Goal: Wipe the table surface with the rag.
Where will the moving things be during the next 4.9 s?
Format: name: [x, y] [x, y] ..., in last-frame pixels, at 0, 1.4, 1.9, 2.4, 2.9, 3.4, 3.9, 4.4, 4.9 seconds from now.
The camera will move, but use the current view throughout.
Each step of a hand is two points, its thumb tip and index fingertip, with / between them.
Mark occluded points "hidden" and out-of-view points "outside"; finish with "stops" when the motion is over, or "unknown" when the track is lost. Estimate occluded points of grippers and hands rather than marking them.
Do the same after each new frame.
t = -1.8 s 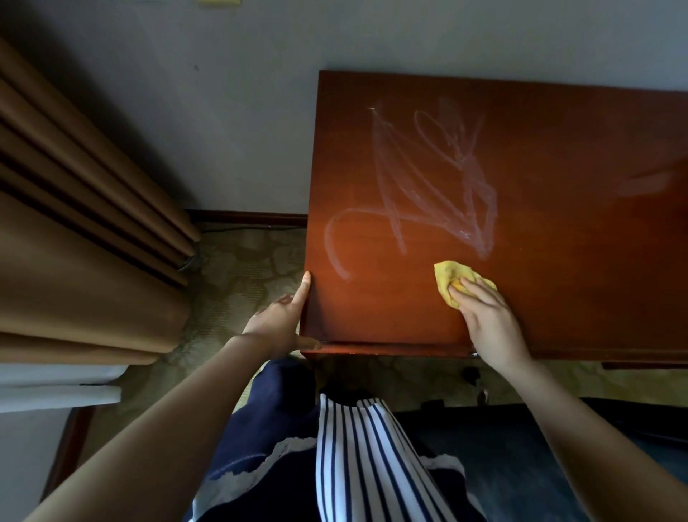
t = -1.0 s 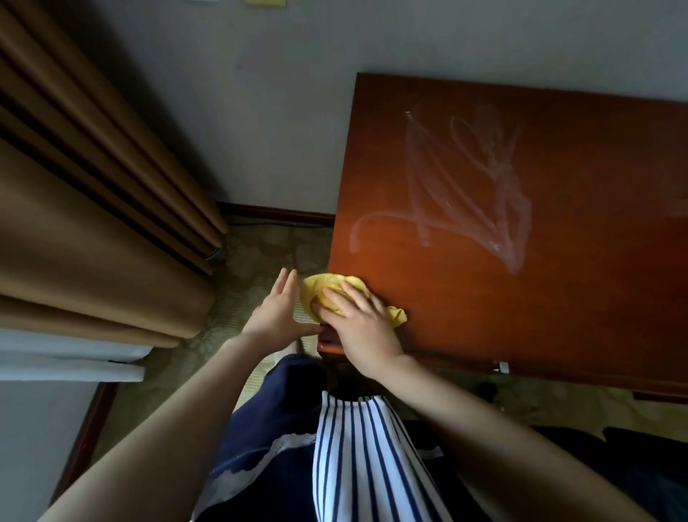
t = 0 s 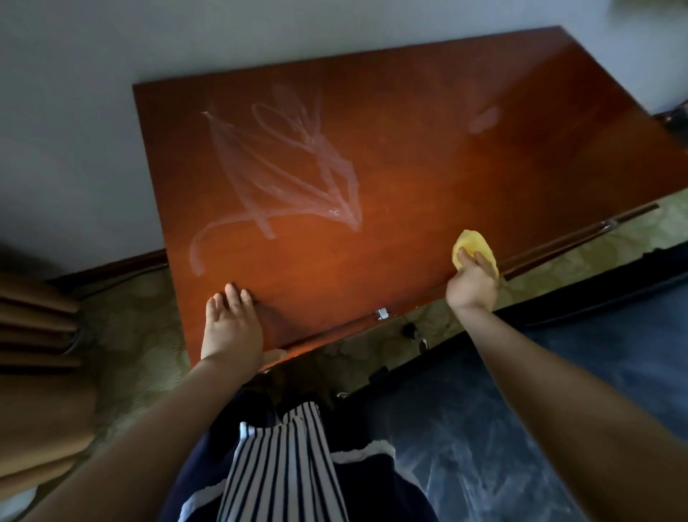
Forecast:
yellow rag: [473, 252] [298, 217] [205, 292] [270, 311] [188, 222] [208, 296] [293, 296] [310, 295] [283, 236]
left hand: [288, 343]/[239, 285] [201, 345]/[181, 307] [190, 316]/[172, 289] [204, 320]/[187, 275] [172, 309]/[152, 270] [160, 299]/[150, 268] [267, 300]/[256, 277] [287, 297]/[273, 294] [252, 230]/[252, 225]
right hand: [463, 271]/[461, 248] [303, 237]/[285, 220] [214, 320]/[194, 316] [304, 310]/[263, 324] [208, 232]/[188, 227] [214, 320]/[188, 324] [309, 313]/[277, 316] [312, 293]/[324, 266] [301, 246]/[310, 223]

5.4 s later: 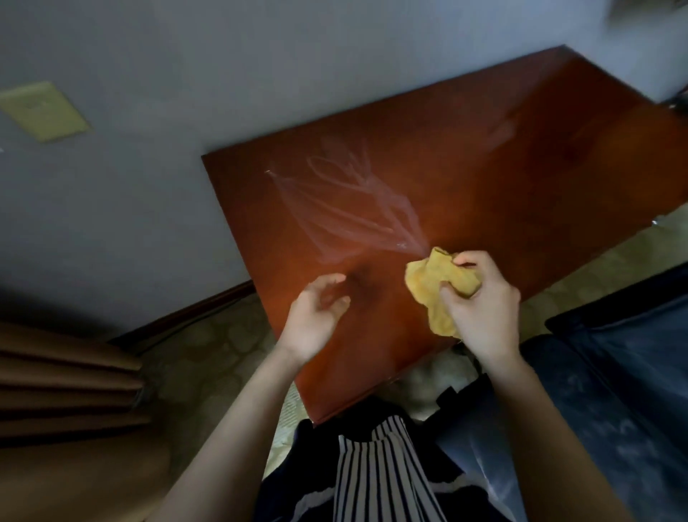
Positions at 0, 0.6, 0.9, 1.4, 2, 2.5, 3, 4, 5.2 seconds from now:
yellow rag: [440, 288] [398, 293] [395, 289] [355, 264] [347, 285] [385, 292] [383, 275] [366, 290] [431, 237]
left hand: [346, 294]/[347, 273] [334, 286]/[335, 272] [341, 291]/[317, 260] [330, 286]/[307, 261] [312, 278]/[305, 261] [360, 274]/[356, 257] [368, 266]/[373, 251] [341, 294]/[330, 285] [362, 286]/[327, 252]
right hand: [443, 285]/[452, 264] [397, 274]/[403, 250] [382, 331]/[382, 287] [365, 286]/[355, 262] [379, 308]/[354, 302] [402, 303]/[406, 277] [393, 287]/[402, 249] [395, 284]/[386, 257] [435, 248]/[436, 238]

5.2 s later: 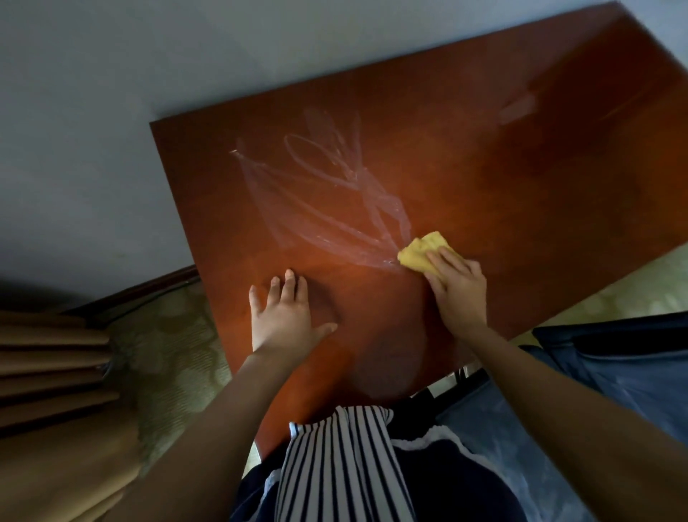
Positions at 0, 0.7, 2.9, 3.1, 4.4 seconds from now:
yellow rag: [424, 254] [365, 323] [236, 271] [193, 223] [243, 181]
left hand: [336, 316]/[298, 268] [330, 332]/[301, 268] [233, 332]/[185, 258] [199, 276]/[157, 232] [222, 221]/[177, 211]
right hand: [427, 269]/[429, 255] [368, 343]/[360, 322] [248, 261]/[228, 273] [208, 228]/[195, 224] [255, 188]/[243, 177]

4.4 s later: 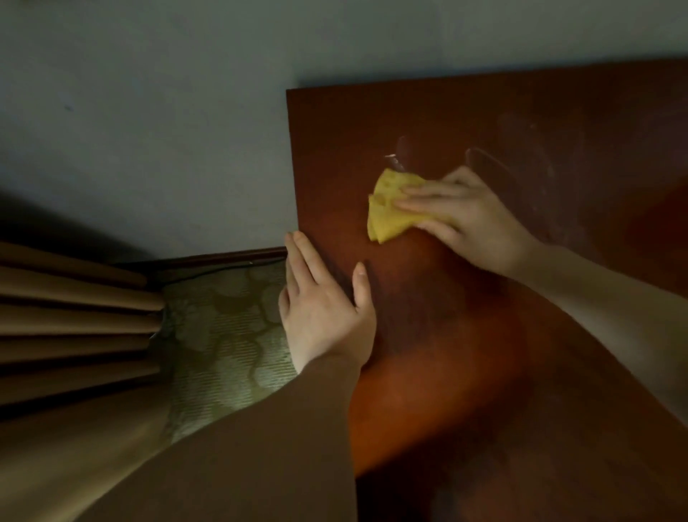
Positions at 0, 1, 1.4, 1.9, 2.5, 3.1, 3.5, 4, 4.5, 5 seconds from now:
yellow rag: [397, 205] [532, 331] [668, 269] [516, 270] [559, 231] [478, 186] [418, 339] [447, 143] [392, 155] [464, 305]
left hand: [362, 265]/[298, 228] [353, 262]/[296, 228] [357, 262]/[298, 230] [352, 262]/[296, 232] [355, 265]/[298, 234] [353, 261]/[296, 232] [353, 261]/[298, 231] [356, 261]/[298, 229] [360, 260]/[296, 228] [363, 270]/[316, 233]
right hand: [414, 221]/[397, 198] [534, 361]/[534, 328] [668, 288]/outside [519, 300]/[517, 268] [569, 262]/[565, 230] [493, 215]/[483, 178] [442, 357]/[411, 334] [469, 158]/[445, 139] [411, 182]/[388, 154] [495, 313]/[459, 303]

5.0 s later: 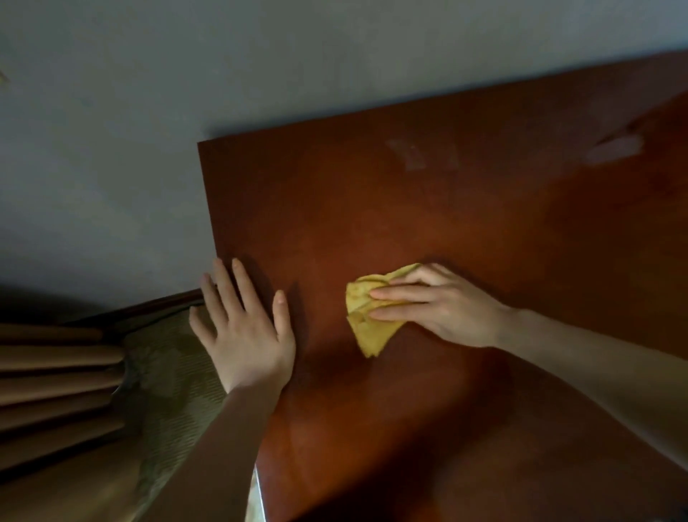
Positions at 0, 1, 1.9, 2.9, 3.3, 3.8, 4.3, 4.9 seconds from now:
yellow rag: [376, 307] [379, 130] [506, 110] [243, 138] [218, 217] [267, 358] outside [531, 464]
left hand: [277, 291]/[237, 264] [357, 212]/[319, 182] [357, 214]/[323, 184] [266, 253]/[242, 219] [223, 341]/[205, 299] [208, 486]/[239, 398] outside/[242, 439] outside/[280, 434]
right hand: [403, 309]/[372, 306] [393, 148]/[376, 128] [514, 125]/[516, 103] [255, 150]/[238, 123] [234, 231]/[208, 216] [294, 377]/[252, 355] outside [570, 513]/[534, 454]

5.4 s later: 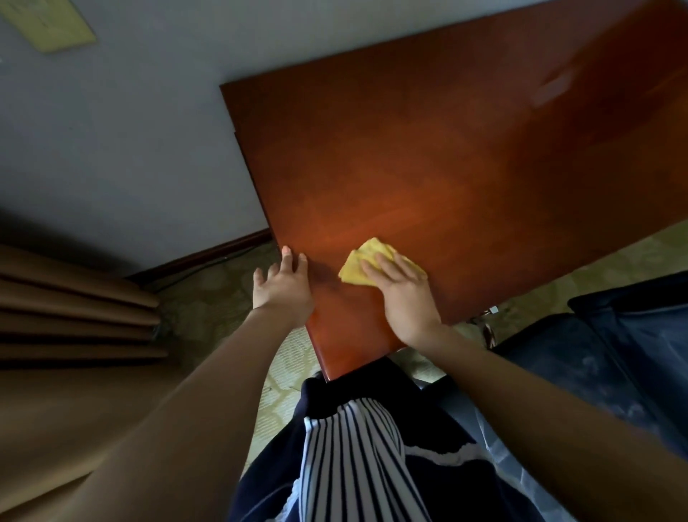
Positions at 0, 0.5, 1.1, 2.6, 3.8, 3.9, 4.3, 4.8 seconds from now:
yellow rag: [371, 264] [388, 306] [342, 168] [354, 135] [434, 204] [437, 183] [400, 105] [385, 143]
left hand: [297, 290]/[300, 248] [302, 283]/[298, 248] [300, 290]/[296, 242] [326, 210]/[302, 181] [368, 194]/[354, 162] [366, 188]/[348, 161] [368, 183]/[343, 160] [361, 190]/[343, 161]
right hand: [391, 288]/[364, 270] [429, 307]/[379, 307] [368, 171]/[337, 157] [384, 140]/[358, 133] [448, 214]/[432, 207] [450, 190]/[435, 184] [409, 118]/[404, 104] [392, 166]/[382, 149]

